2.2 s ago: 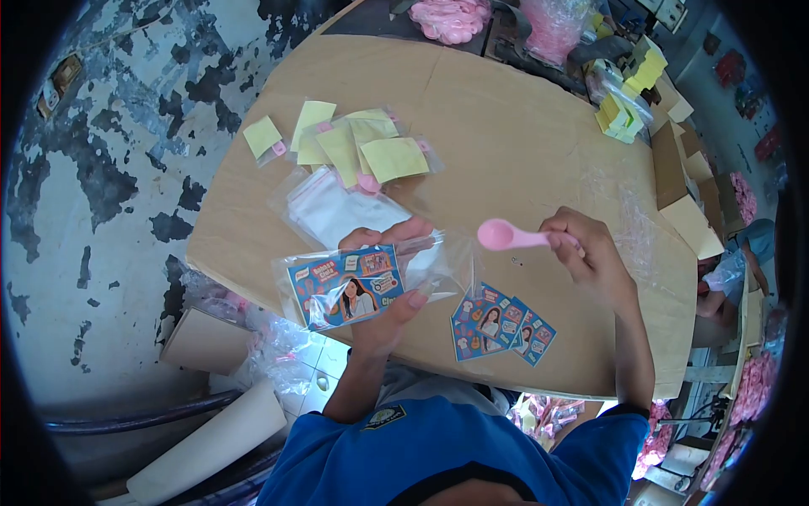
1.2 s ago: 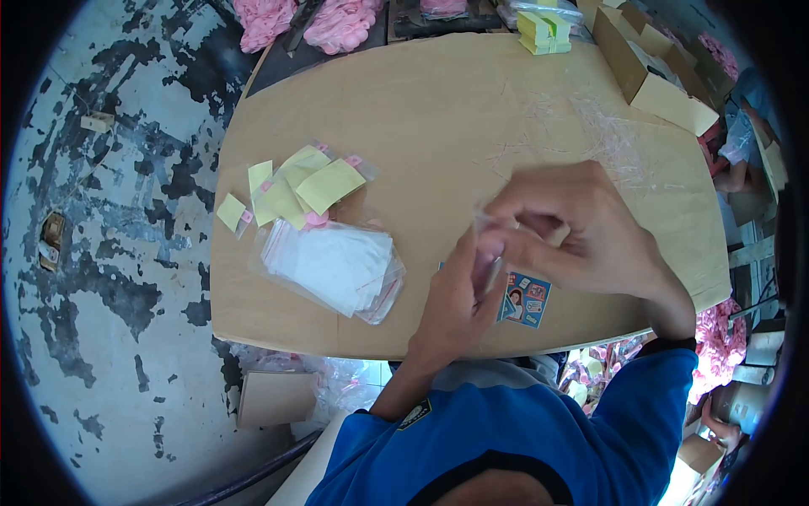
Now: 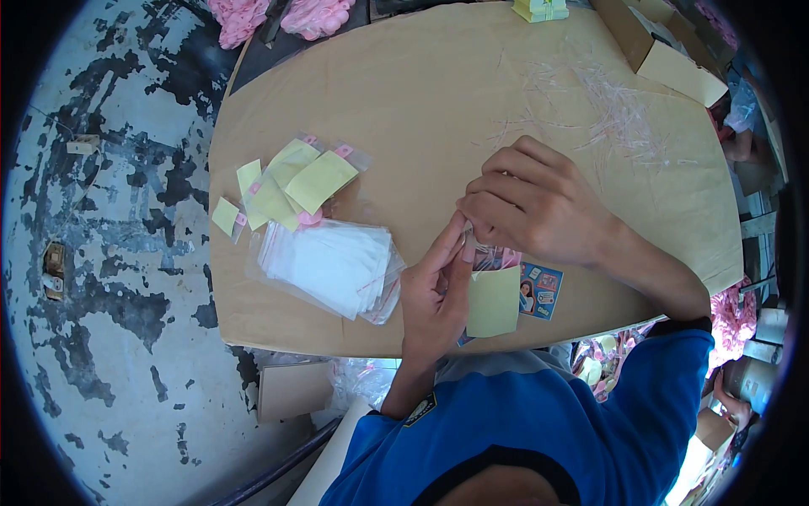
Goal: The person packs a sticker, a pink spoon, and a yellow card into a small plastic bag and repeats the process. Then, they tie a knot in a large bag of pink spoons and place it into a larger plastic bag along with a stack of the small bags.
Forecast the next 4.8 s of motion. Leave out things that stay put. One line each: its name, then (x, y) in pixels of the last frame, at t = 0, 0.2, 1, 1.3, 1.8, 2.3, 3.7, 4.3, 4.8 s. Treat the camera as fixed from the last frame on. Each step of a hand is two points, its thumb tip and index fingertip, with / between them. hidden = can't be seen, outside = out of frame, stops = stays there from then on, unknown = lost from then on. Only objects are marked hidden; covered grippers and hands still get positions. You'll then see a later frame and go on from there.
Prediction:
small clear bag with picture card: (492, 281) (490, 280) (456, 257) (457, 262) (460, 269) (474, 285) (480, 283) (408, 208) (300, 147)
pink plastic spoon: (508, 262) (506, 266) (474, 247) (471, 241) (463, 247) (472, 250) (473, 241) (415, 155) (328, 147)
left hand: (468, 251)/(454, 210) (465, 253)/(462, 210) (413, 245)/(396, 208) (432, 250)/(427, 216) (431, 243)/(446, 221) (437, 271)/(460, 253) (467, 287)/(437, 283) (380, 297)/(352, 271) (374, 299)/(351, 272)
right hand: (487, 221)/(484, 205) (493, 212)/(503, 197) (508, 148)/(501, 139) (464, 245)/(457, 234) (468, 242)/(454, 235) (499, 244)/(477, 249) (479, 258)/(474, 243) (395, 169)/(395, 157) (368, 256)/(366, 219)

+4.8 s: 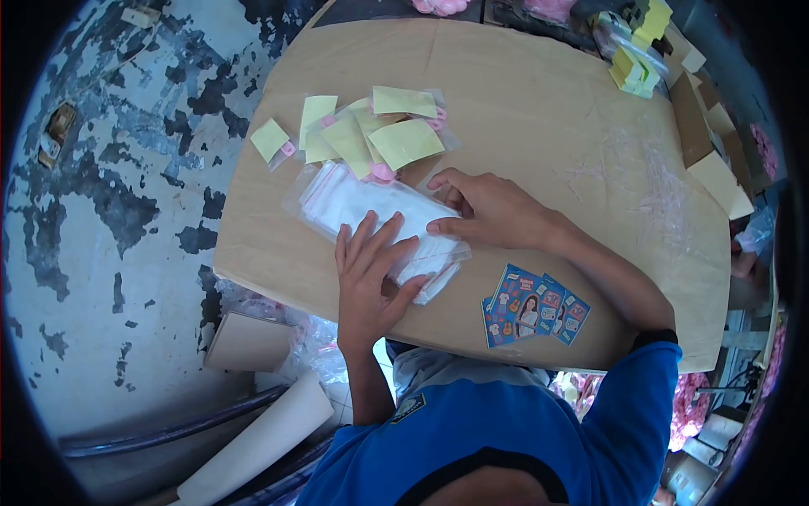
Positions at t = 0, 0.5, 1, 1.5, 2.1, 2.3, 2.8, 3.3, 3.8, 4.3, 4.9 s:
bunch of packets with yellow cards and spoons: (360, 137) (360, 137) (353, 130) (350, 137) (358, 118) (354, 121) (357, 111) (354, 8) (602, 294) (595, 459) hidden
left hand: (427, 277)/(413, 242) (288, 154)/(273, 146) (345, 115)/(338, 110) (339, 106)/(333, 110) (354, 127)/(345, 92) (353, 122)/(339, 92) (359, 103)/(347, 76) (336, 13)/outside (610, 353)/(544, 204) (607, 463)/(631, 431) (485, 457)/(519, 448)
right hand: (438, 233)/(441, 197) (445, 176)/(433, 116) (406, 128)/(383, 103) (384, 140)/(357, 110) (389, 109)/(380, 80) (385, 119)/(376, 82) (385, 121)/(381, 71) (381, 17)/outside (704, 312)/(732, 257) (592, 469)/(601, 463) (686, 428)/(693, 418)

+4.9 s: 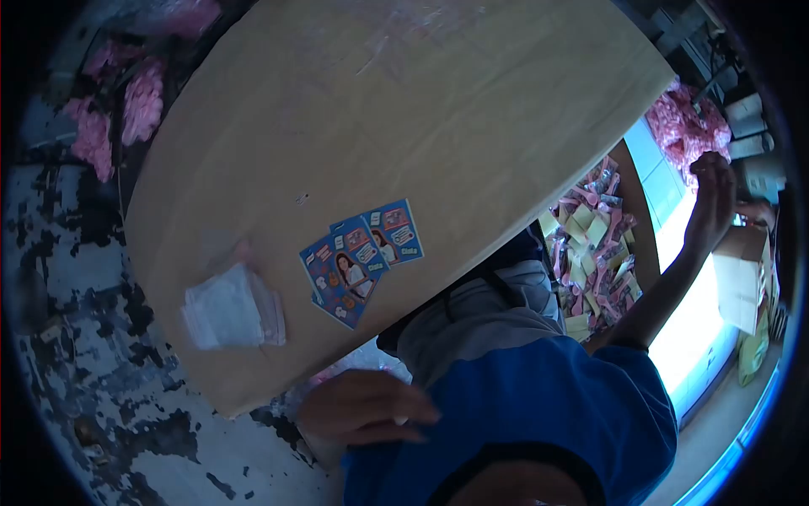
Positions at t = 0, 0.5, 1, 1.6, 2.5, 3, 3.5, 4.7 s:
large knotted bag of pink spoons: (143, 101) (143, 101) (143, 101) (140, 105) (161, 90) (136, 141) (107, 317) (196, 288)

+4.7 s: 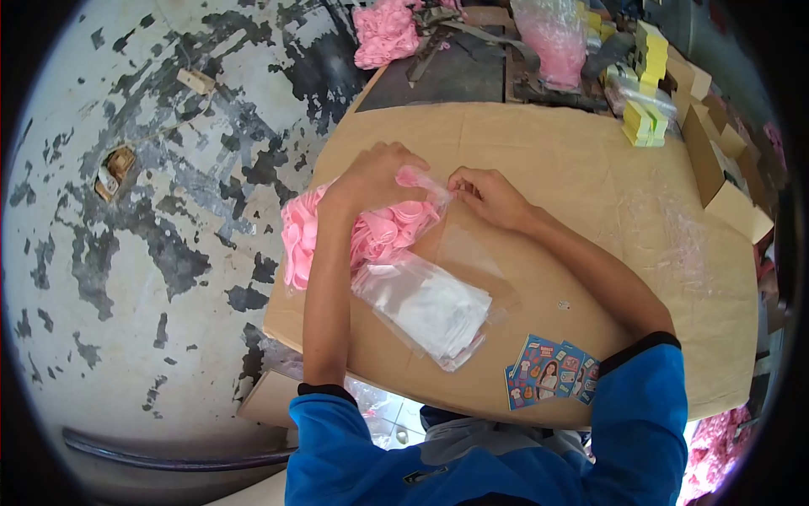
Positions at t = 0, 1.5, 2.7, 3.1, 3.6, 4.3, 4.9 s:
large knotted bag of pink spoons: (364, 230) (380, 158) (388, 146) (385, 141) (385, 144) stops
left hand: (419, 188)/(417, 167) (363, 104)/(347, 67) (363, 100)/(356, 60) (350, 88)/(352, 66) (353, 90)/(361, 73) (359, 89)/(365, 80) (365, 94)/(366, 74)
right hand: (459, 192)/(454, 187) (376, 63)/(388, 60) (381, 56)/(378, 51) (403, 62)/(388, 51) (397, 83)/(384, 65) (396, 80)/(389, 69) (400, 70)/(393, 54)

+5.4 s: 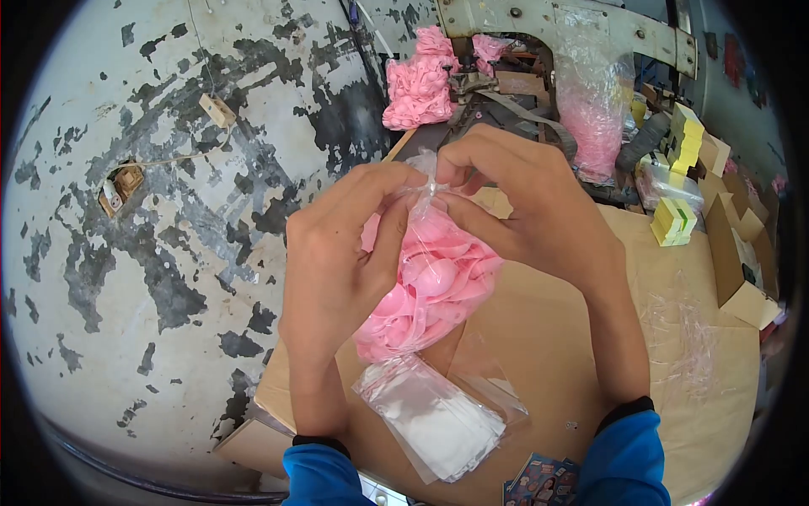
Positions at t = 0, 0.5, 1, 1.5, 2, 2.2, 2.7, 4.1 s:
large knotted bag of pink spoons: (426, 278) (429, 282) (430, 272) (429, 271) (431, 270) (435, 271) (439, 275) (493, 308)
left hand: (402, 200)/(410, 179) (409, 204)/(420, 178) (408, 181)/(412, 157) (405, 187)/(409, 161) (408, 187)/(411, 161) (406, 190)/(412, 169) (422, 220)/(410, 189) (466, 219)/(475, 190)
right hand: (447, 203)/(454, 172) (441, 200)/(450, 170) (463, 184)/(441, 147) (456, 197)/(455, 174) (461, 198)/(451, 175) (463, 209)/(459, 184) (457, 199)/(463, 181) (497, 246)/(519, 202)

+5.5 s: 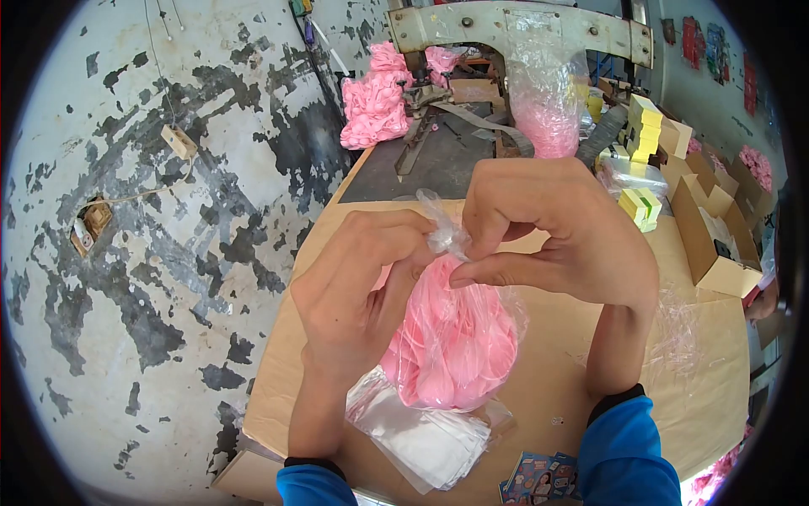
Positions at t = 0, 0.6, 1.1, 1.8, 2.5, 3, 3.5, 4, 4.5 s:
large knotted bag of pink spoons: (453, 331) (448, 336) (445, 332) (433, 338) (439, 330) (431, 331) (425, 335) (437, 330) (431, 328)
left hand: (419, 250)/(420, 243) (424, 252)/(429, 229) (416, 251)/(419, 227) (409, 265)/(416, 239) (401, 247)/(410, 238) (384, 244)/(392, 231) (385, 249)/(340, 232) (391, 234)/(340, 220) (383, 234)/(349, 219)
right hand: (466, 279)/(494, 255) (460, 279)/(491, 253) (461, 249)/(481, 228) (453, 261)/(466, 241) (463, 248)/(461, 234) (445, 251)/(436, 234) (443, 253)/(432, 230) (432, 243)/(435, 214) (413, 240)/(429, 212)

